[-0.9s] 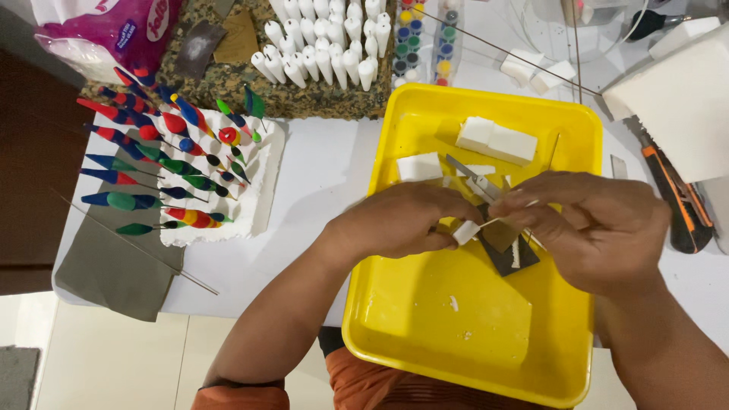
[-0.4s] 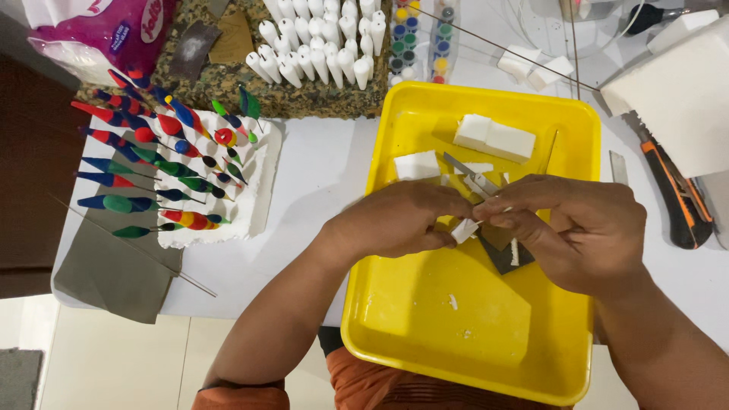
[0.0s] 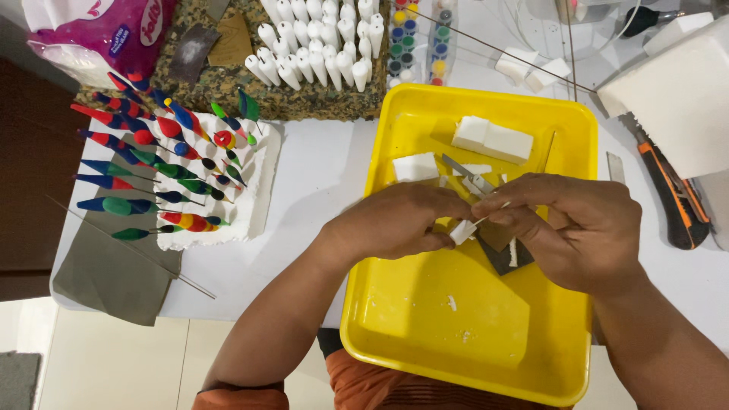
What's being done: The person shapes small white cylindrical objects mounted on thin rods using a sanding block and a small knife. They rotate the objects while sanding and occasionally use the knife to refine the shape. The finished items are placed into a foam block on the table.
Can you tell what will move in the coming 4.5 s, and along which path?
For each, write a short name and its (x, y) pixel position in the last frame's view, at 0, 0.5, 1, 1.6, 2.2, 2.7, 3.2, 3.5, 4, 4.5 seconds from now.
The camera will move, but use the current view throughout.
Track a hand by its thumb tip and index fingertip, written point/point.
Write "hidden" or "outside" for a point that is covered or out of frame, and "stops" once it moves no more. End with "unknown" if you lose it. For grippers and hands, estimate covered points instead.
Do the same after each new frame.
left hand: (448, 248)/(471, 218) (446, 248)/(476, 218) (446, 244)/(468, 222) (448, 245)/(466, 223) (447, 244)/(467, 222) (448, 242)/(456, 223) (446, 245)/(460, 229) (447, 241)/(460, 229) (448, 248)/(467, 222) (449, 245)/(463, 222)
right hand: (495, 208)/(490, 198) (492, 201)/(498, 194) (479, 223)/(475, 213) (464, 225)/(486, 215) (474, 225)/(471, 216) (474, 229)/(474, 206) (472, 231)/(480, 220) (463, 234)/(482, 220) (472, 230)/(469, 217) (475, 233)/(468, 207)

